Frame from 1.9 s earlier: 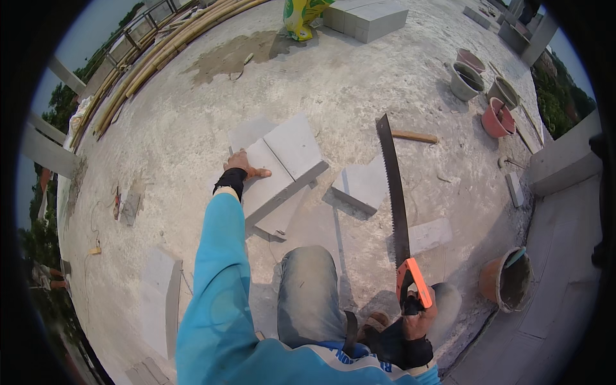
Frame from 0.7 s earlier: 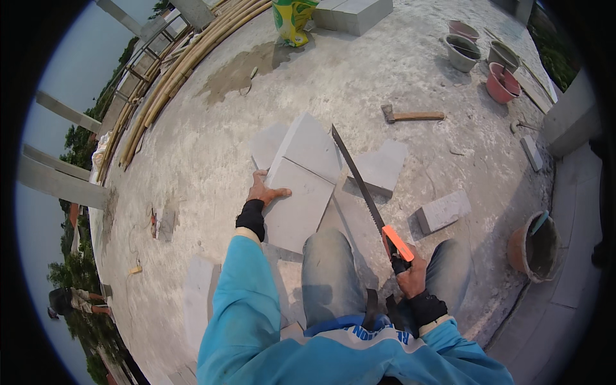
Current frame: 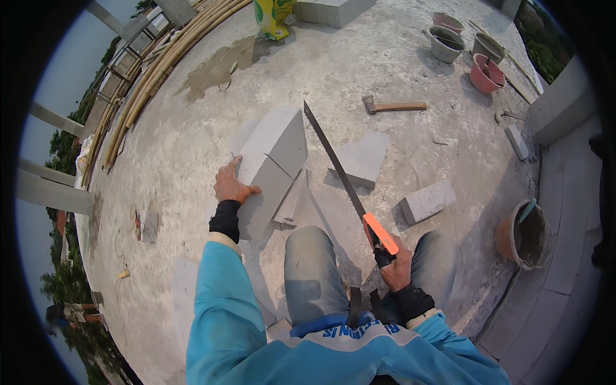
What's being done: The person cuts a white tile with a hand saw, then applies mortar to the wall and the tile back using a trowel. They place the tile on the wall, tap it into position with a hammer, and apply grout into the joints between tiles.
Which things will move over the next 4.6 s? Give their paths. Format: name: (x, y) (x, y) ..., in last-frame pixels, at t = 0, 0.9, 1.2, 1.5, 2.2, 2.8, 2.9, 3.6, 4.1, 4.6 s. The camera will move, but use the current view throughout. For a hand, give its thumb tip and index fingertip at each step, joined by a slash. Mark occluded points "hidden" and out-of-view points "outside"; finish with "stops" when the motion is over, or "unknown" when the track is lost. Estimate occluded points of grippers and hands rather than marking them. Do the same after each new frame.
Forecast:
hand saw with orange handle: (352, 195) (286, 198) (284, 196) (264, 177) (258, 168) (255, 169) (268, 178) (279, 183) (266, 173) (271, 177)
large white concrete block: (269, 175) (256, 170) (254, 172) (252, 172) (254, 170) (254, 172) (254, 172) (256, 176) (258, 176) (261, 177)
left hand: (260, 193)/(240, 159) (260, 183)/(234, 156) (257, 177)/(231, 151) (255, 175)/(232, 152) (255, 176)/(232, 151) (255, 177)/(230, 153) (256, 177)/(230, 154) (262, 185)/(236, 161) stops
right hand: (380, 247)/(381, 236) (326, 241)/(322, 226) (325, 242)/(321, 230) (307, 223)/(300, 205) (302, 208)/(296, 195) (297, 200)/(290, 188) (309, 214)/(303, 200) (314, 216)/(309, 204) (308, 204)/(301, 190) (313, 208)/(308, 197)

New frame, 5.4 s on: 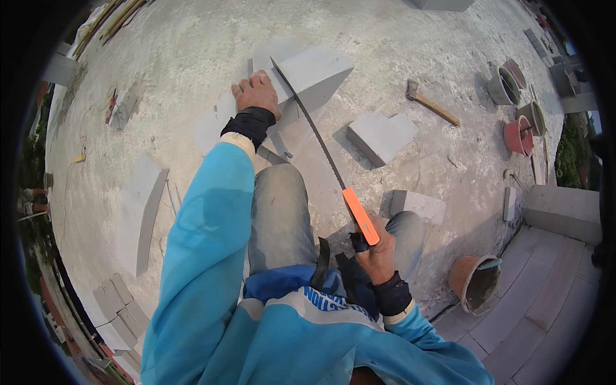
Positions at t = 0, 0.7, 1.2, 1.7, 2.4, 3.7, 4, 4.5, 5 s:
hand saw with orange handle: (330, 161) (329, 181) (331, 172) (330, 174) (295, 97) (323, 159) (308, 127) (315, 144) (320, 162)
left hand: (275, 115)/(258, 73) (279, 115)/(262, 75) (281, 115)/(263, 75) (279, 116)/(262, 76) (277, 115)/(262, 73) (274, 106)/(262, 68) (273, 101)/(260, 61) stops
right hand: (357, 225)/(358, 200) (343, 242)/(349, 219) (352, 226)/(351, 208) (346, 226)/(346, 204) (317, 155)/(317, 141) (344, 212)/(342, 189) (330, 185)/(328, 165) (336, 201)/(336, 177) (335, 215)/(336, 192)

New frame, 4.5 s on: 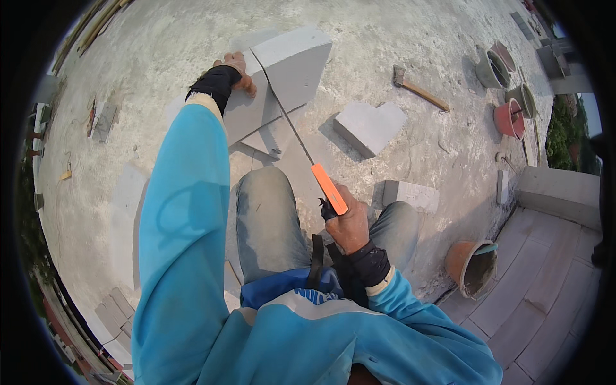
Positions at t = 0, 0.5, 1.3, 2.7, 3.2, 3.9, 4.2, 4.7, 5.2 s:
hand saw with orange handle: (300, 141) (307, 160) (279, 100) (279, 103) (282, 112) (303, 153) (303, 153) (305, 163) (307, 164)
large white concrete block: (256, 91) (255, 95) (254, 92) (249, 100) (251, 101) (246, 104) (246, 104) (241, 107) (246, 112)
left hand: (251, 95)/(238, 58) (253, 99)/(237, 56) (251, 97)/(234, 55) (250, 90)/(234, 57) (250, 85)/(235, 56) (244, 85)/(234, 67) (247, 90)/(231, 59) (244, 94)/(230, 53) (253, 109)/(233, 64)
right hand: (327, 200)/(325, 176) (327, 214)/(326, 190) (303, 152)/(303, 133) (298, 153)/(298, 134) (305, 165)/(304, 148) (322, 193)/(321, 168) (322, 200)/(319, 176) (322, 208)/(322, 184) (321, 207)/(323, 180)

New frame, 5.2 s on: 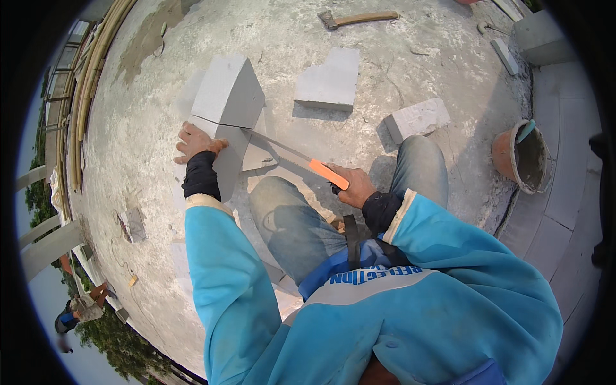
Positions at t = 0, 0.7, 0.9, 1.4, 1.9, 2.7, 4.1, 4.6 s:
hand saw with orange handle: (293, 156) (267, 137) (277, 145) (293, 152) (335, 92) (352, 78) stops
large white concrete block: (221, 149) (221, 152) (222, 153) (218, 156) (222, 149) hidden (218, 146) (288, 201)
left hand: (224, 143)/(184, 124) (222, 141)/(181, 125) (222, 142)/(181, 125) (222, 142)/(181, 126) (221, 141)/(181, 125) (228, 136)/(196, 102) (207, 173)/(180, 136) (275, 214)/(221, 149)
right hand: (334, 183)/(320, 159) (308, 161)/(298, 142) (321, 174)/(312, 153) (336, 183)/(329, 165) (391, 159)/(388, 131) (441, 183)/(450, 161) (446, 235)/(453, 208) (446, 320)/(444, 317)

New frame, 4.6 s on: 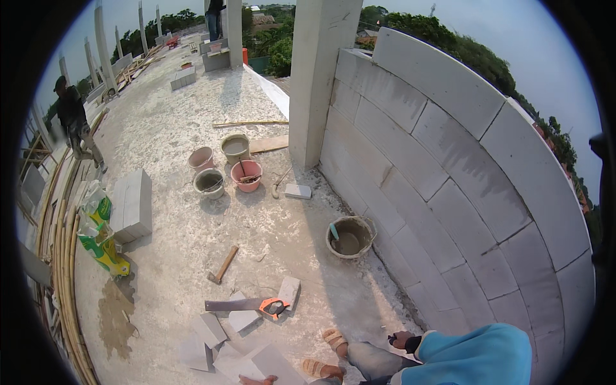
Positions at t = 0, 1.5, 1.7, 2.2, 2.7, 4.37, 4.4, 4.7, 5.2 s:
large white concrete block: (267, 368) (343, 59) (342, 42) (339, 34) (338, 42) (341, 185) (339, 188) (338, 204) (335, 200)
left hand: (266, 374)/(232, 368) (315, 74)/(317, 76) (321, 59)/(324, 62) (323, 53)/(329, 56) (323, 64)/(324, 64) (320, 184)/(341, 178) (319, 188)/(340, 183) (318, 198)/(339, 196) (334, 219)/(347, 213)
right hand: (390, 342)/(393, 340) (361, 256)/(364, 266) (344, 241)/(346, 252) (331, 230)/(330, 242) (329, 229)/(327, 240) (278, 221)/(289, 229) (275, 220)/(286, 229) (267, 213)/(282, 225) (288, 226)/(297, 238)

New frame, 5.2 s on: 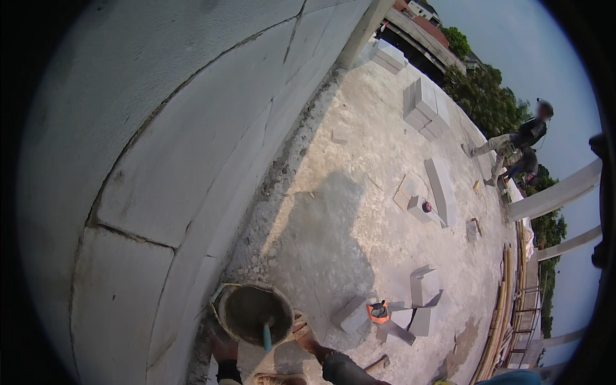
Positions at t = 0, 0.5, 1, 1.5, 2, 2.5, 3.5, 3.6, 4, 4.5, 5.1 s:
large white concrete block: (221, 361) (222, 370) (224, 380) stops
orange mortar bucket: (255, 315) (264, 316) (282, 358) outside hidden hidden hidden hidden hidden hidden hidden
trowel with teal handle: (268, 331) (268, 331) (290, 355) (264, 369) outside outside hidden hidden hidden outside hidden
left hand: (233, 341)/(208, 329) (237, 331)/(223, 324) (267, 383)/(257, 378) outside outside unknown
right hand: outside/(353, 371) outside (327, 372)/(319, 360) outside outside outside unknown

